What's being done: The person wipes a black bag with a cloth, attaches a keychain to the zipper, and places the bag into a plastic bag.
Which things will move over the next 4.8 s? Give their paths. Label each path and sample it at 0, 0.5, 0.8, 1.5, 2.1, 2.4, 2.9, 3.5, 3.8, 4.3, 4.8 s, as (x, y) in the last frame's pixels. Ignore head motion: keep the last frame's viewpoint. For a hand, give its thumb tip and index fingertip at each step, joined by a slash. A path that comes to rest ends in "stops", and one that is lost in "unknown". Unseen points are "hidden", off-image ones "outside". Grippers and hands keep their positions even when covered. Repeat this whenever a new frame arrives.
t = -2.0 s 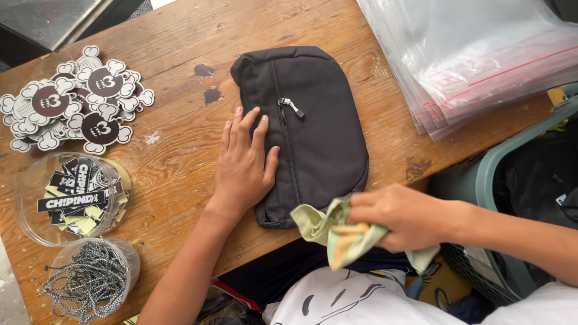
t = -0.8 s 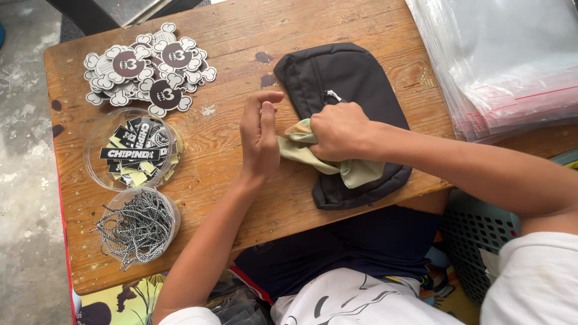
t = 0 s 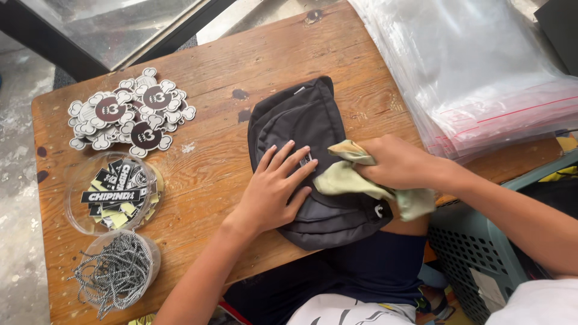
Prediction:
light green cloth: (366, 179) (462, 63) (424, 62) hidden hidden hidden hidden (467, 62) stops
skull-and-crossbones tag: (146, 135) (146, 135) (146, 135) (146, 135) (146, 135) (146, 135) (146, 135) (170, 134) (295, 126) (320, 147) (317, 158)
black-and-white braided string: hidden hidden hidden hidden (57, 282) outside (142, 123) (200, 121) (342, 133) (354, 133) (341, 149)
left hand: (307, 189)/(317, 163) (310, 178)/(319, 162) (260, 196)/(266, 185) (14, 293)/(45, 261) outside outside (77, 146)/(100, 149) (149, 152)/(104, 118) (290, 138)/(289, 130) (342, 137)/(334, 140) (332, 147)/(320, 153)
right hand: (353, 168)/(357, 168) (467, 30)/(507, 24) (392, 80)/(402, 46) (146, 252)/(143, 238) (48, 276)/(51, 274) outside (141, 122)/(138, 105) (161, 118)/(174, 118) (318, 104)/(314, 107) (357, 132)/(352, 124) (348, 152)/(341, 144)

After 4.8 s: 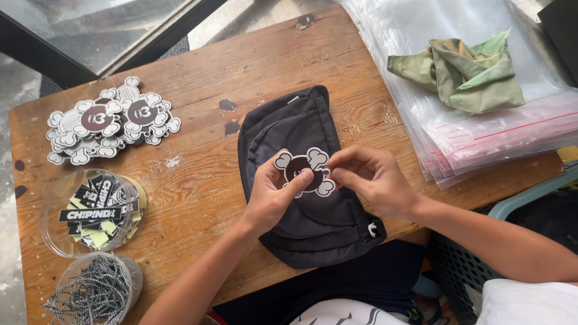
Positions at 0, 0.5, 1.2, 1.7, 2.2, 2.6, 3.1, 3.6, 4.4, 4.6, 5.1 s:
skull-and-crossbones tag: (304, 172) (307, 172) (308, 174) (308, 174) (309, 175) (308, 175) (309, 176) (310, 177) (316, 198) (317, 202) (333, 213)
black-and-white braided string: (326, 169) (329, 172) (330, 174) (331, 174) (331, 175) (331, 174) (331, 173) (325, 176) (348, 200) (344, 206) (347, 207)
left hand: (315, 170)/(302, 176) (317, 169)/(304, 176) (318, 171)/(309, 176) (318, 171)/(309, 175) (318, 172)/(310, 177) (317, 171)/(309, 175) (320, 171)/(312, 177) (319, 173)/(309, 181) (319, 199)/(310, 188) (318, 209)/(310, 191) (344, 216)/(355, 176)
right hand: (333, 172)/(327, 163) (333, 174)/(325, 172) (333, 175)/(327, 174) (335, 175)/(328, 175) (335, 178)/(328, 177) (335, 175)/(327, 176) (337, 174)/(333, 158) (331, 180)/(324, 177) (364, 196)/(359, 196) (360, 204)/(356, 204) (355, 203)/(351, 203)

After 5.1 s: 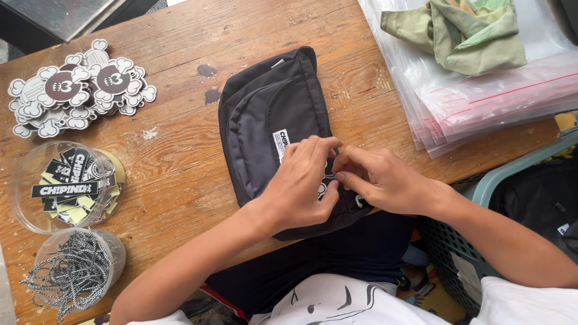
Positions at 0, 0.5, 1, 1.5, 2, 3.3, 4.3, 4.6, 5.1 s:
skull-and-crossbones tag: (320, 185) (312, 176) (312, 175) (312, 176) (313, 177) (315, 178) (306, 170) stops
black-and-white braided string: (331, 177) (334, 173) (337, 177) (339, 177) (343, 184) (347, 184) (352, 181) (351, 181) (343, 180)
left hand: (329, 187)/(340, 145) (330, 178)/(340, 156) (341, 177)/(341, 175) (341, 178)/(337, 180) (344, 183)/(343, 184) (346, 184)/(351, 183) (343, 180)/(353, 179) (345, 182)/(354, 180) (349, 185)/(352, 183)
right hand: (340, 173)/(336, 173) (348, 171)/(340, 165) (348, 178)/(349, 163) (403, 224)/(370, 207) (394, 237)/(405, 231) (363, 192)/(362, 193) (366, 172)/(362, 173) (363, 173)/(359, 174) (361, 172)/(355, 172)

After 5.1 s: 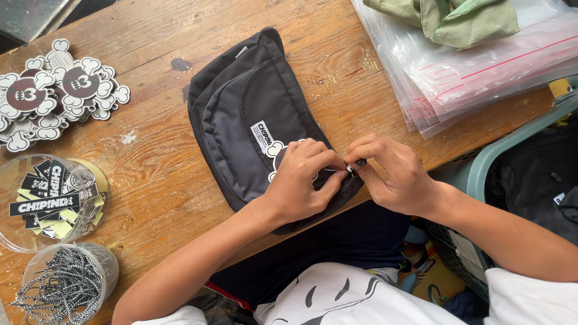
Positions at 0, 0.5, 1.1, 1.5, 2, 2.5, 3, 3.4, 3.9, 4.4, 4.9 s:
skull-and-crossbones tag: (291, 162) (290, 161) (292, 160) (294, 161) (295, 161) (298, 165) (298, 164) (295, 163) (299, 168) (309, 166) (312, 167)
black-and-white braided string: (334, 170) (331, 167) (331, 169) (332, 169) (340, 169) (346, 170) (343, 169) (338, 166) (324, 164) (330, 161) (345, 151)
left hand: (341, 174)/(344, 171) (342, 169)/(342, 169) (345, 171)/(343, 170) (348, 172)/(346, 170) (348, 168)/(341, 172) (349, 168)/(343, 174) (350, 169)/(347, 170) (322, 158)/(344, 141) (307, 155)/(326, 124) (324, 161)/(334, 142) (343, 162)/(338, 166)
right hand: (353, 159)/(346, 161) (352, 159)/(345, 160) (354, 159)/(347, 159) (350, 159)/(344, 161) (355, 172)/(357, 159) (358, 170)/(362, 174) (358, 170)/(367, 174) (357, 166)/(357, 166) (326, 166)/(321, 153) (333, 161)/(328, 160) (342, 157)/(345, 135)

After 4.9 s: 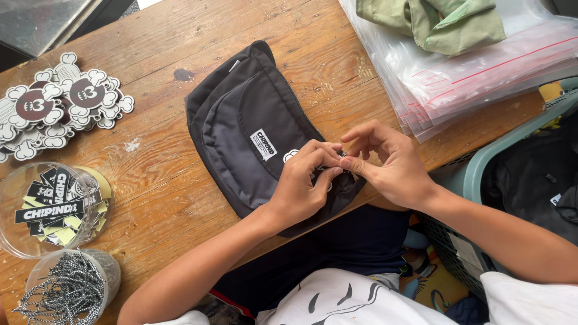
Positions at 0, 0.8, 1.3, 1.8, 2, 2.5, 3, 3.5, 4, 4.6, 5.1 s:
black-and-white braided string: (342, 155) (340, 161) (342, 155) (339, 161) (334, 160) (335, 162) (337, 164) (336, 166) (337, 167) (343, 170) (341, 171)
left hand: (341, 166)/(336, 170) (341, 166)/(341, 169) (340, 161)/(342, 162) (339, 164)/(329, 148) (339, 164)/(327, 149) (339, 167)/(328, 152) (329, 168)/(331, 154) (330, 160)/(345, 152) (339, 171)/(341, 169) (340, 169)/(340, 171) (338, 173)/(339, 174)
right hand: (340, 161)/(342, 140) (341, 174)/(344, 150) (344, 166)/(343, 156) (347, 160)/(343, 156) (341, 160)/(334, 157) (339, 164)/(333, 165) (339, 162)/(340, 164) (341, 163)/(341, 162) (346, 164)/(342, 167) (352, 162)/(348, 168) (349, 168)/(348, 172)

